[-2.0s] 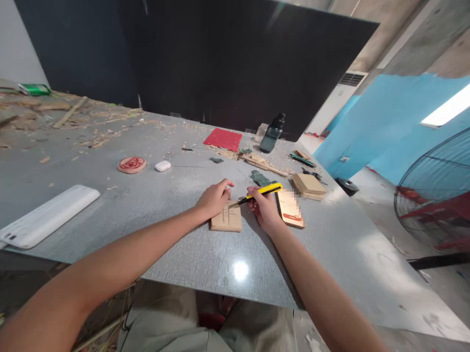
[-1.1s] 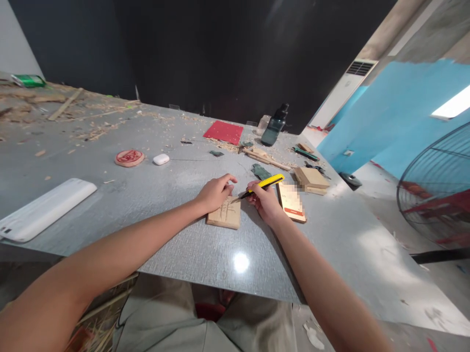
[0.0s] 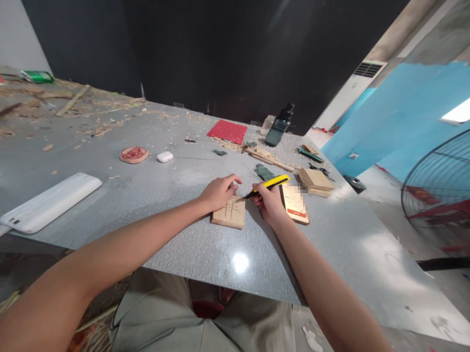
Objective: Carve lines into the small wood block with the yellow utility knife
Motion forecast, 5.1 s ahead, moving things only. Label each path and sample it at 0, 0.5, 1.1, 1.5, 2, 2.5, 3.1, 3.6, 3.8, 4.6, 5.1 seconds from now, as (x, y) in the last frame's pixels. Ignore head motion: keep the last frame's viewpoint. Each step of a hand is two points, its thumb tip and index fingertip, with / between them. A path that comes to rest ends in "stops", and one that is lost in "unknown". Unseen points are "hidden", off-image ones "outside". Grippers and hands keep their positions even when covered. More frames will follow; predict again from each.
left hand: (237, 187)/(242, 186) (237, 188)/(242, 186) (238, 189)/(242, 188) (238, 189)/(242, 187) (239, 189)/(243, 188) (238, 190)/(243, 189) (239, 191)/(243, 189) (238, 190)/(243, 188) (238, 190)/(243, 188) (240, 186)/(242, 186) (250, 202)/(244, 203)

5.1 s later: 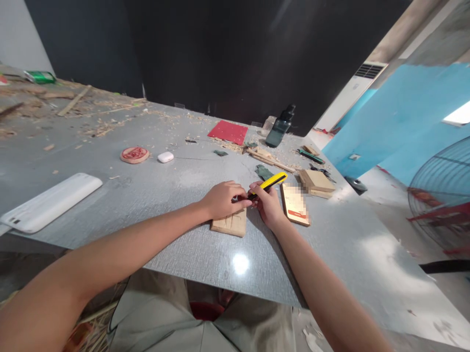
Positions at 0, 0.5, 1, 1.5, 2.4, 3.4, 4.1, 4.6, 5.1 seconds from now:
left hand: (251, 203)/(245, 203) (249, 201)/(244, 203) (247, 190)/(239, 200) stops

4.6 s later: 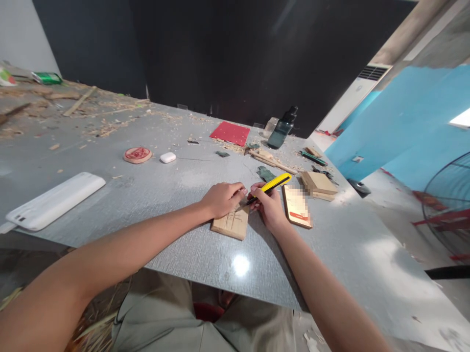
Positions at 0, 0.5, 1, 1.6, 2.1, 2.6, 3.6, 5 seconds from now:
smartphone: (297, 207) (297, 207) (297, 207) (297, 207) (297, 207) (305, 208) (315, 208) (311, 207)
left hand: (246, 191)/(241, 198) (246, 191)/(242, 198) (247, 191)/(241, 199) (251, 204)/(244, 205) (250, 201)/(241, 207) (250, 201)/(240, 207) (249, 201)/(238, 206) (238, 194)/(242, 193)
right hand: (250, 188)/(252, 189) (249, 189)/(251, 190) (249, 187)/(252, 190) (249, 185)/(251, 187) (291, 176)/(283, 176) unknown

